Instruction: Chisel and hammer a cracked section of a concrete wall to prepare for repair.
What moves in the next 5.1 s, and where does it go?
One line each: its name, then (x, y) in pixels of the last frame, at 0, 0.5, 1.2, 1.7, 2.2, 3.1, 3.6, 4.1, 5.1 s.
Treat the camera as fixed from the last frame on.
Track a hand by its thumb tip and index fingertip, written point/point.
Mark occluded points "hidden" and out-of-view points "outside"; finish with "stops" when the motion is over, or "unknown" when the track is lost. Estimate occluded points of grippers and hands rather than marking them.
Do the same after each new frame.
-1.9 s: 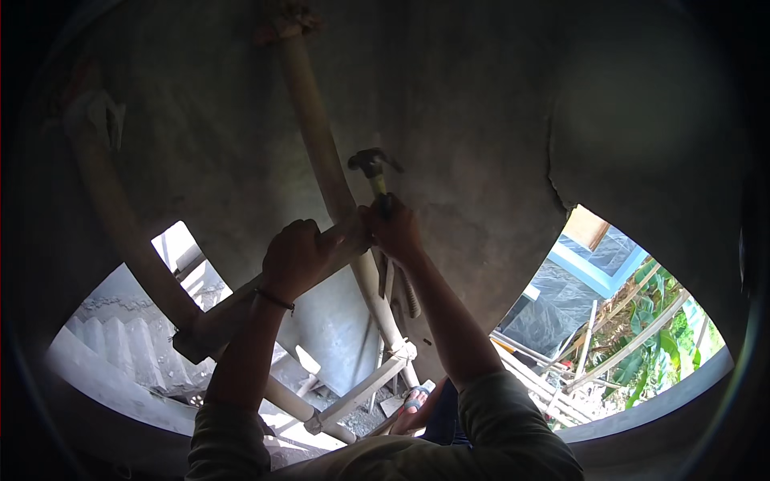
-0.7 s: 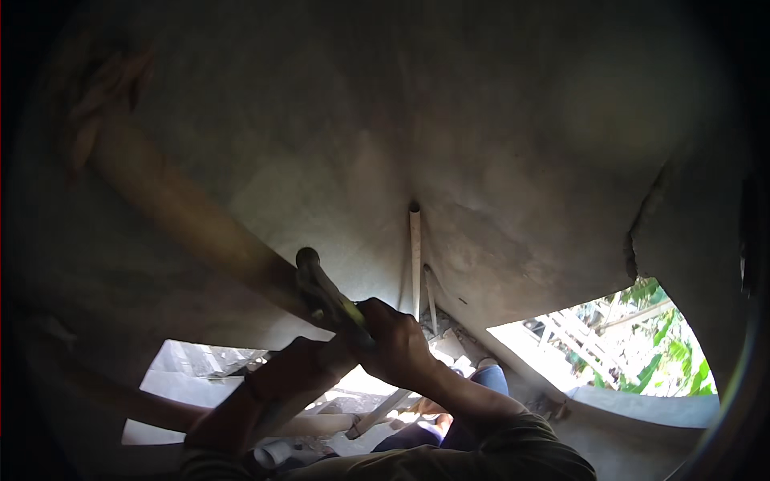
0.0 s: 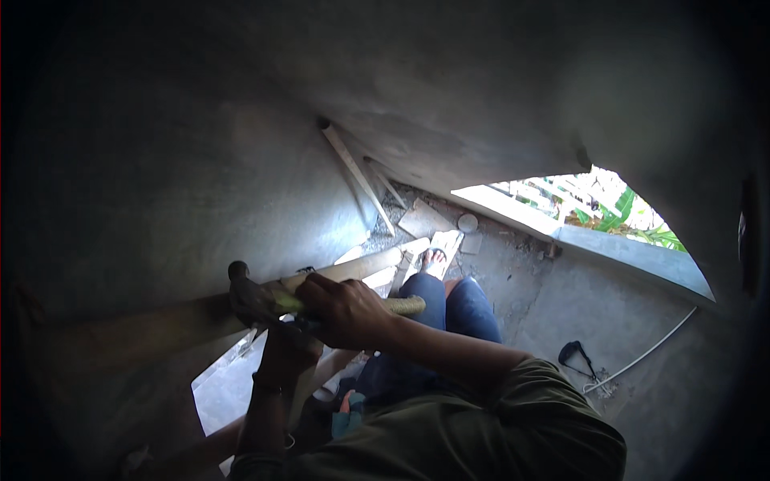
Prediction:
claw hammer with yellow-green handle: (295, 303) (296, 300) (293, 288) (285, 287) (296, 296) (300, 309) (298, 305) stops
left hand: (317, 335)/(313, 329) (308, 340)/(304, 331) (302, 333)/(297, 320) (300, 335)/(294, 310) (307, 337)/(300, 332) (296, 338)/(293, 321) (305, 353)/(301, 333) (299, 347)/(296, 332) (283, 347)/(269, 326)
right hand: (311, 318)/(307, 292) (296, 312)/(294, 287) (294, 305)/(289, 281) (295, 302)/(290, 277) (297, 305)/(296, 282) (293, 313)/(297, 299) stops

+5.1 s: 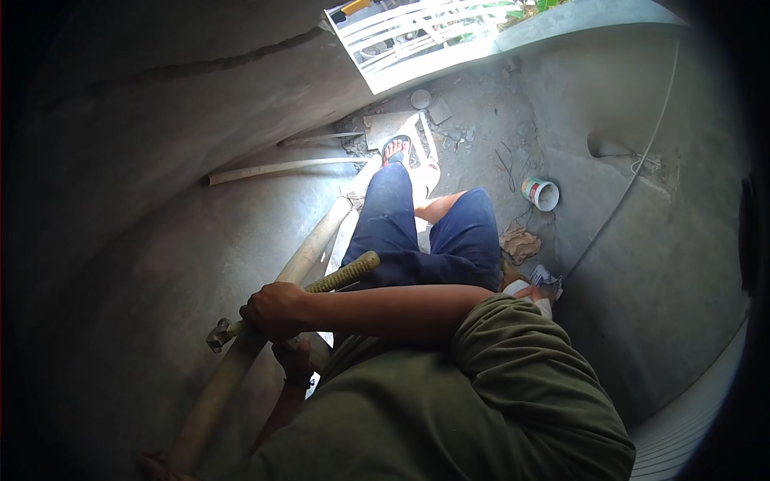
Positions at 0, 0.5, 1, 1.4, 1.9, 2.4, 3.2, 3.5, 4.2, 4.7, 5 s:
claw hammer with yellow-green handle: (262, 315) (259, 317) (265, 311) (259, 314) (252, 312) (250, 307) (252, 326) (255, 317) (253, 306) (247, 291) (245, 290)
left hand: (307, 338)/(289, 332) (304, 340)/(285, 332) (302, 330)/(288, 326) (309, 324)/(295, 316) (306, 321)/(291, 312) (309, 320)/(298, 315) (235, 303)/(243, 275) (237, 278)/(259, 252) (187, 374)/(210, 365) (176, 361)/(203, 353) (180, 358)/(198, 347)
right hand: (267, 325)/(263, 315) (267, 330)/(260, 315) (265, 320)/(259, 308) (267, 316)/(257, 306) (267, 314)/(252, 303) (266, 315)/(255, 300) (261, 328)/(248, 317) (273, 321)/(257, 310) (272, 308)/(260, 295) (269, 302)/(256, 285) (268, 299)/(254, 281)

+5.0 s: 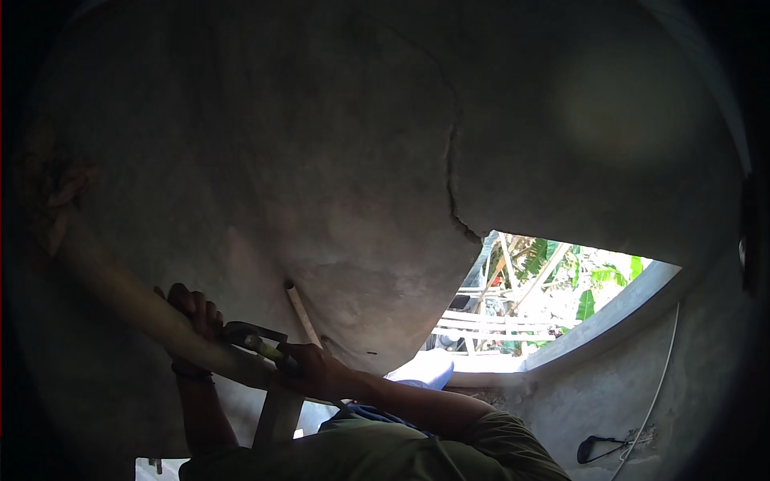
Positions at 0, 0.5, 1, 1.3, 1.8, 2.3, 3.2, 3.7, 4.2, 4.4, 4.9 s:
claw hammer with yellow-green handle: (267, 349) (274, 347) (278, 348) (272, 350) (269, 348) (280, 331) (343, 261) (369, 260) (504, 263) (450, 277) (315, 361)
chisel with dark handle: (289, 363) (294, 363) (297, 363) (293, 366) (293, 366) (306, 346) (342, 291) (329, 295) (326, 292) (333, 301) (331, 300)
left hand: (158, 284)/(188, 307) (187, 267)/(220, 279) (141, 221)/(165, 198) (100, 310)/(108, 250) (96, 298)/(78, 278) (304, 328)/(290, 289) (365, 323)/(359, 288) (336, 320)/(342, 302) (349, 301)/(340, 297) (357, 309)/(347, 306) (350, 307)/(344, 301)
right hand: (278, 374)/(278, 355) (281, 373)/(284, 356) (283, 372)/(287, 355) (282, 374)/(283, 355) (280, 374)/(284, 359) (280, 371)/(276, 352) (306, 297)/(336, 268) (325, 284)/(355, 264) (480, 248)/(479, 248) (430, 270)/(428, 265) (305, 361)/(305, 362)

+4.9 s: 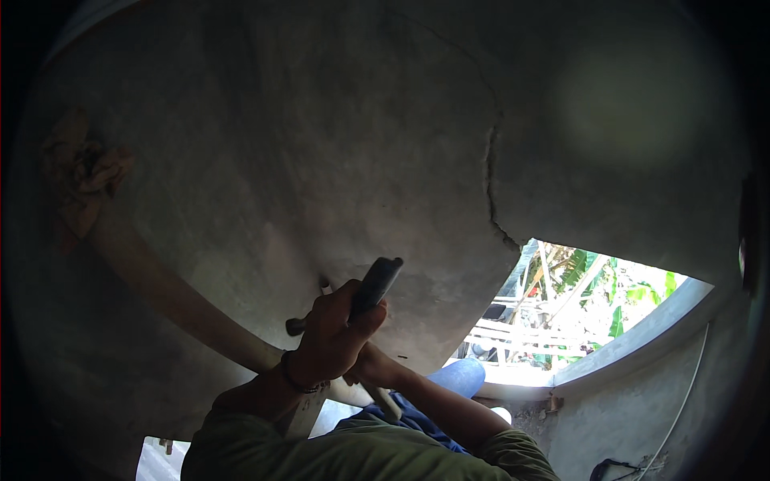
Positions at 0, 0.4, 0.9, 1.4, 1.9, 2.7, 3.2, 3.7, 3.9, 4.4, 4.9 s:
claw hammer with yellow-green handle: (343, 361) (338, 369) (350, 383) (360, 391) (367, 393) (407, 358) (613, 310) (668, 327) (695, 329) (684, 318) hidden
chisel with dark handle: (365, 301) (361, 295) (405, 298) (469, 70) (426, 67) (462, 68) (469, 71) (511, 85) (530, 99) (520, 129) (538, 122)
left hand: (383, 310)/(377, 303) (381, 303)/(376, 296) (420, 311)/(417, 289) (509, 14)/(495, 8) (445, 57)/(445, 35) (476, 73)/(474, 47) (485, 79)/(486, 49) (552, 103)/(555, 77) (563, 119)/(574, 98) (555, 149)/(563, 140) (566, 152)/(573, 141)
right hand: (334, 360)/(333, 361) (317, 360)/(318, 363) (314, 357)/(310, 362) (316, 361)/(312, 364) (317, 364)/(320, 363) (391, 342)/(398, 345) (574, 306)/(599, 271) (653, 331)/(692, 242) (680, 324)/(704, 263) (664, 312)/(683, 278) (665, 348)/(682, 317)

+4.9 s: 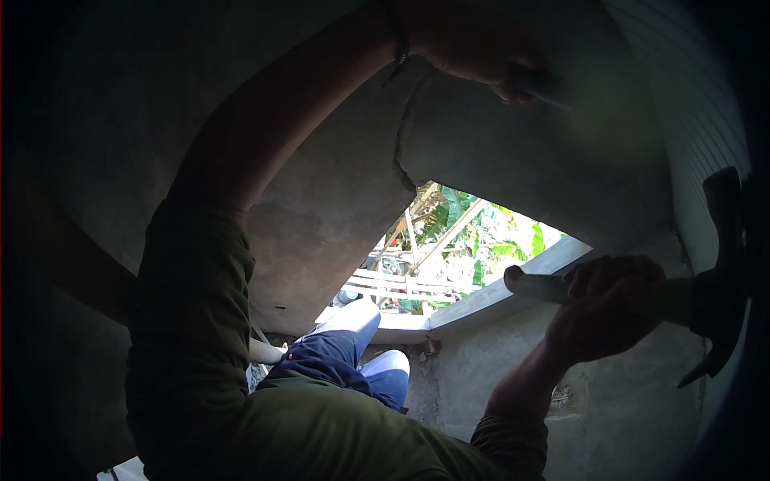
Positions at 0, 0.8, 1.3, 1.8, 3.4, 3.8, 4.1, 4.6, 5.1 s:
claw hammer with yellow-green handle: (650, 298) (636, 277) (645, 285) (684, 307) (670, 312) (659, 298) (662, 301) (613, 239) (618, 272)
chisel with dark handle: (499, 72) (490, 45) (485, 56) (492, 59) (487, 67) (494, 73) (488, 69) (488, 82) (496, 106)
left hand: (521, 99)/(522, 94) (505, 64)/(499, 58) (501, 72)/(506, 72) (495, 76)/(491, 71) (503, 80)/(498, 76) (507, 86)/(501, 79) (498, 84)/(494, 79) (503, 95)/(495, 87) (541, 133)/(539, 114)
right hand: (606, 245)/(610, 229) (622, 268)/(619, 238) (633, 274)/(632, 241) (668, 260)/(655, 235) (670, 293)/(666, 255) (635, 248)/(624, 235) (663, 280)/(651, 252) (588, 224)/(598, 215) (605, 264)/(603, 240)

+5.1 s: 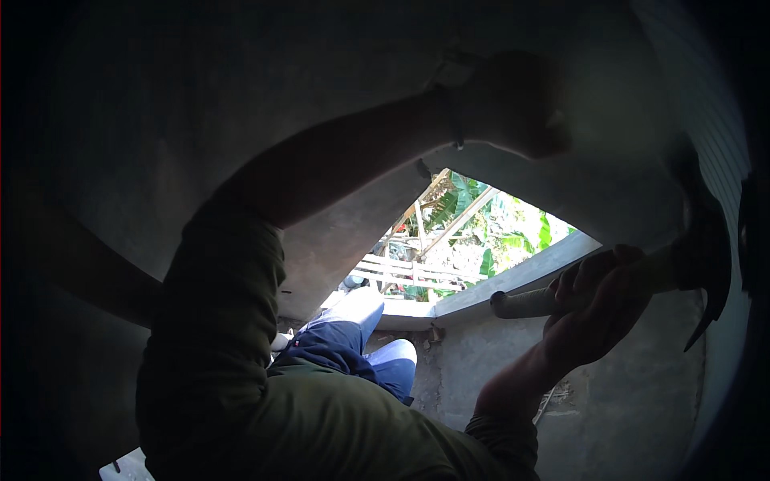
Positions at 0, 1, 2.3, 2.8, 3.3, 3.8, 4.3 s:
claw hammer with yellow-green handle: (635, 278) (605, 311) (558, 263) (568, 306) (567, 310) (572, 311) (545, 278)
chisel with dark handle: (517, 96) (508, 113) (500, 100) (507, 124) (509, 123) (497, 112) (492, 113)
left hand: (563, 127)/(561, 108) (556, 131)/(535, 122) (551, 126)/(533, 119) (551, 151)/(538, 145) (549, 144)/(531, 139) (545, 136)/(529, 128) (543, 135)/(523, 129)
right hand: (623, 268)/(622, 243) (598, 306)/(600, 267) (525, 262)/(547, 252) (545, 291)/(551, 278) (545, 293)/(552, 277) (553, 295)/(563, 275) (529, 279)/(543, 266)

